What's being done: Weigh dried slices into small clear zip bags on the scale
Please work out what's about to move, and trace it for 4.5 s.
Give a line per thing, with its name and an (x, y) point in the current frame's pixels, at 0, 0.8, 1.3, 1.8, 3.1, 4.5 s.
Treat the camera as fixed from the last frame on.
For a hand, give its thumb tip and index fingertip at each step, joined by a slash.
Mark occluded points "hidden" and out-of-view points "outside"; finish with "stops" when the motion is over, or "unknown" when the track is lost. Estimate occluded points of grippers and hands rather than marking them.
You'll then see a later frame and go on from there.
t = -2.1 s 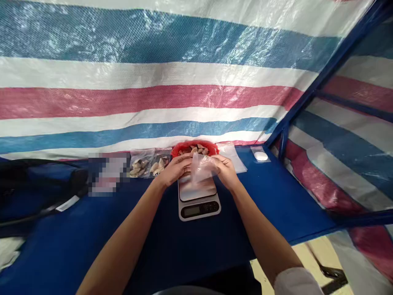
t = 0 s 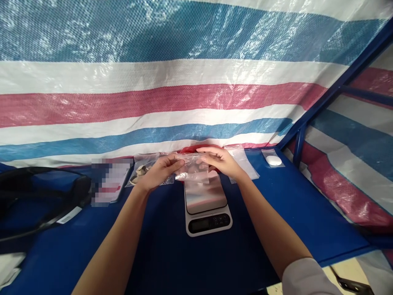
small clear zip bag: (192, 167) (193, 170) (188, 174) (192, 178) (197, 170) (196, 174)
left hand: (187, 163)/(187, 166) (186, 172)/(185, 172) (186, 167)/(183, 168) (193, 157)/(192, 173) (202, 168)/(192, 149) (203, 182)/(196, 154)
right hand: (202, 159)/(195, 151) (197, 158)/(196, 163) (197, 161)/(199, 167) (195, 170)/(196, 175) (204, 162)/(203, 165) (197, 166)/(194, 168)

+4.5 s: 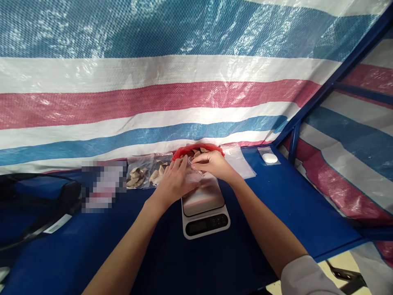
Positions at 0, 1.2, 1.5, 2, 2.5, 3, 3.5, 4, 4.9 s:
small clear zip bag: (192, 175) (177, 163) (171, 162) (167, 164) (168, 162) (171, 163) (172, 164) (181, 168) (185, 175)
left hand: (199, 183)/(192, 155) (186, 163)/(179, 152) (181, 161)/(174, 151) (177, 160)/(169, 152) (178, 161)/(171, 152) (180, 162)/(174, 153) (183, 164)/(178, 153) (190, 171)/(187, 156) (198, 179)/(195, 159)
right hand: (193, 167)/(190, 169) (200, 156)/(197, 155) (196, 157)/(192, 156) (184, 169)/(185, 169) (187, 168)/(188, 168) (187, 167)/(189, 168) (191, 160)/(189, 162) (196, 158)/(191, 152) unknown

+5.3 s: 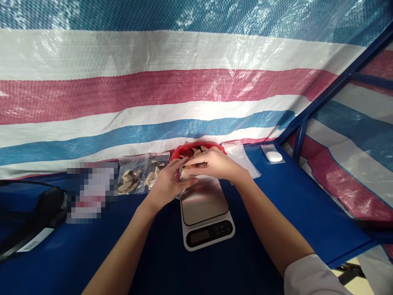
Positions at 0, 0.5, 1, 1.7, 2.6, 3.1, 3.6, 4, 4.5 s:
small clear zip bag: (184, 179) (183, 178) (182, 178) (186, 177) (176, 170) (177, 168) (177, 169) stops
left hand: (198, 179)/(193, 159) (199, 179)/(192, 156) (196, 178)/(189, 156) (197, 176)/(194, 160) (186, 168)/(181, 153) stops
right hand: (187, 170)/(186, 175) (184, 169)/(185, 174) (183, 172)/(185, 178) (189, 169)/(182, 170) (207, 156)/(200, 155) (204, 155)/(200, 155) (201, 156)/(197, 157) (198, 164)/(195, 168) (201, 167)/(200, 168)

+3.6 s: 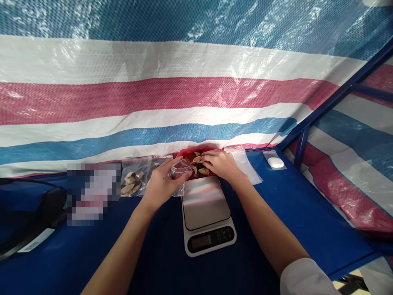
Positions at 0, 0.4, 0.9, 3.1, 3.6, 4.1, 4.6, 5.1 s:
small clear zip bag: (181, 172) (177, 172) (178, 172) (185, 181) (175, 171) (176, 172) (177, 172) (180, 174)
pinch of dried slices: hidden hidden (202, 168) (188, 173) hidden hidden hidden hidden
left hand: (190, 172)/(185, 157) (188, 171)/(184, 157) (189, 172)/(183, 157) (199, 180)/(195, 160) (188, 170)/(182, 155) (188, 172)/(182, 155) (189, 173)/(183, 157) (191, 175)/(186, 158)
right hand: (204, 160)/(200, 160) (201, 168)/(197, 172) (204, 171)/(203, 171) (192, 176)/(186, 173) (204, 168)/(198, 170) (194, 171)/(196, 171) (193, 169)/(195, 172) (197, 165)/(193, 163)

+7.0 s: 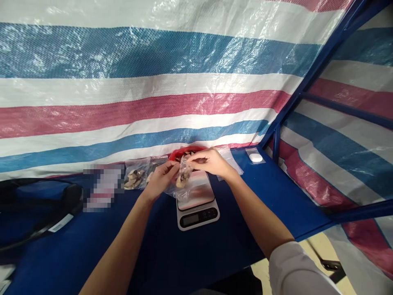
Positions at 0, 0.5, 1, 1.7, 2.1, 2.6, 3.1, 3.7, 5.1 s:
small clear zip bag: (182, 178) (185, 180) (195, 180) (195, 183) (195, 183) (195, 183) (195, 183) (195, 183) (194, 175)
left hand: (181, 164)/(182, 170) (181, 165)/(181, 163) (191, 188)/(191, 173) (172, 188)/(172, 175) (173, 197)/(172, 185) (173, 198)/(172, 185) (173, 198)/(172, 185) (172, 189)/(173, 180) (202, 183)/(202, 160)
right hand: (188, 164)/(184, 164) (189, 166)/(185, 165) (206, 168)/(204, 169) (217, 175)/(214, 173) (219, 187)/(215, 178) (219, 188)/(214, 178) (219, 188)/(214, 178) (218, 180)/(214, 173) (203, 164)/(198, 163)

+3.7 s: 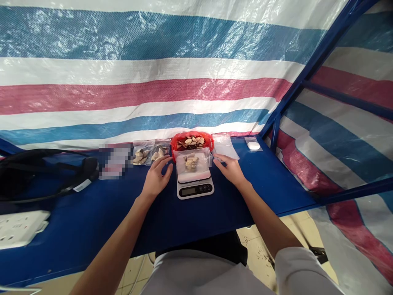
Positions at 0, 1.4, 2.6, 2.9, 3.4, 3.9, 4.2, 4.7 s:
small clear zip bag: (193, 161) (191, 152) stops
left hand: (172, 165)/(174, 158) (198, 160)/(200, 142) (193, 142)/(192, 150) (194, 143)/(193, 145) (186, 137)/(185, 144) (183, 137)/(182, 143) (184, 137)/(183, 142) (185, 139)/(185, 143)
right hand: (214, 161)/(211, 156) (199, 142)/(195, 142) (200, 147)/(199, 148) (200, 139)/(199, 139) (198, 140)/(197, 141) stops

